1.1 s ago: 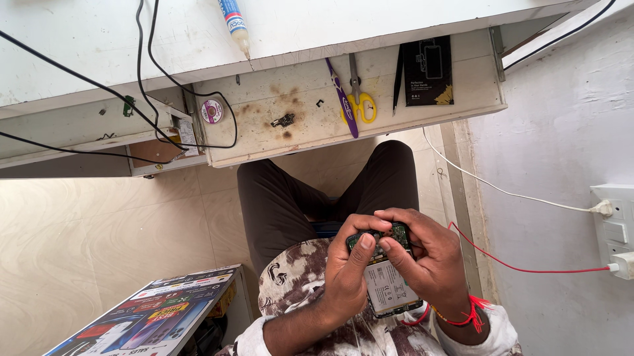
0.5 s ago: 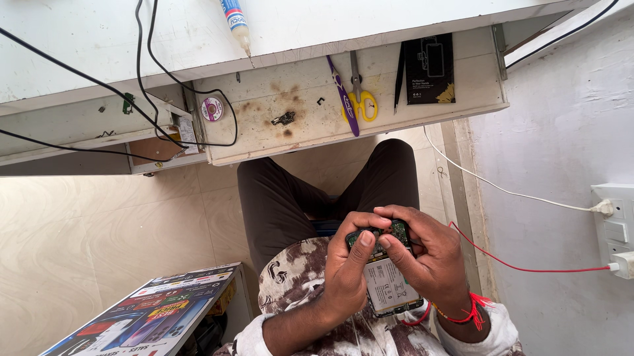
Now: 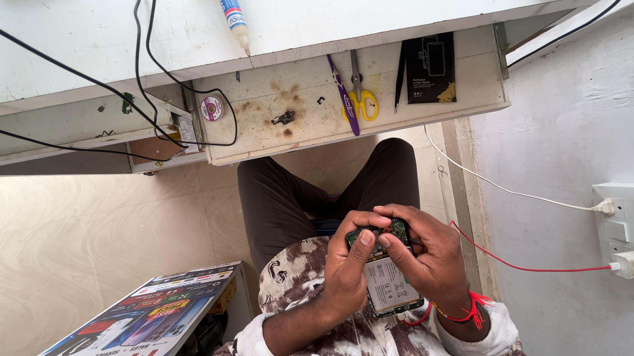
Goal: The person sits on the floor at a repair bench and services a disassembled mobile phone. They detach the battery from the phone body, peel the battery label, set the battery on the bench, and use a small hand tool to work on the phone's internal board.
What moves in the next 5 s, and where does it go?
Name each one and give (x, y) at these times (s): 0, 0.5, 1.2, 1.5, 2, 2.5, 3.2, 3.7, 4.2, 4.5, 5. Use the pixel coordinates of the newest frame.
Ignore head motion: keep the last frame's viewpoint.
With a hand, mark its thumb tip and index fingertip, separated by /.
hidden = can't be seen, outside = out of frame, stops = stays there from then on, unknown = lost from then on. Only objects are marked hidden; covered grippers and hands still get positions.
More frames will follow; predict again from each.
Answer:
disassembled phone with exposed board and battery: (386, 266) (385, 263) (382, 259) (382, 258) (379, 255) (377, 251) stops
left hand: (366, 235)/(384, 228) (364, 230)/(382, 224) (360, 225)/(376, 218) (376, 234)/(374, 218) (376, 229)/(373, 218) (381, 233)/(378, 221) (375, 224)/(372, 213) (377, 222)/(375, 211) (383, 229)/(379, 219) stops
right hand: (380, 239)/(384, 207) (379, 235)/(382, 203) (407, 222)/(395, 196) (420, 227)/(405, 204) (412, 233)/(403, 213) (392, 238)/(398, 215) (387, 228)/(394, 211) (387, 229)/(394, 209) (391, 235)/(397, 214) stops

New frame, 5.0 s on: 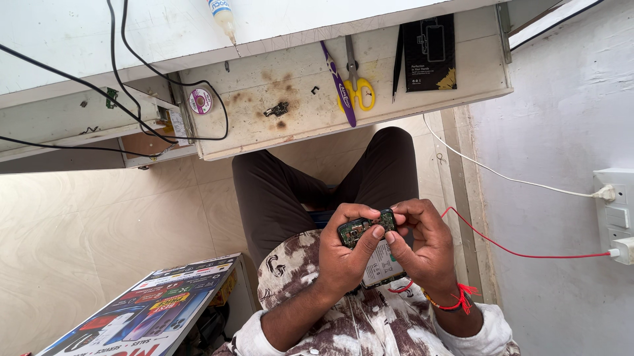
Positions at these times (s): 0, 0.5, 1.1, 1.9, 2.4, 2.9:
disassembled phone with exposed board and battery: (374, 248) (363, 249) (352, 252) (382, 249) (399, 284) (406, 287)
black tweezers: (398, 61) (398, 61) (393, 54) (485, 225) (439, 286) (441, 295)
left hand: (378, 230)/(375, 218) (361, 226)/(356, 214) (344, 221)/(340, 207) (377, 215)/(370, 200) (405, 261)/(394, 242) (409, 274)/(406, 252)
right hand: (389, 235)/(396, 213) (399, 205)/(397, 192) (388, 72)/(398, 53) (463, 217)/(472, 210) (438, 285)/(460, 284) (438, 293)/(460, 299)

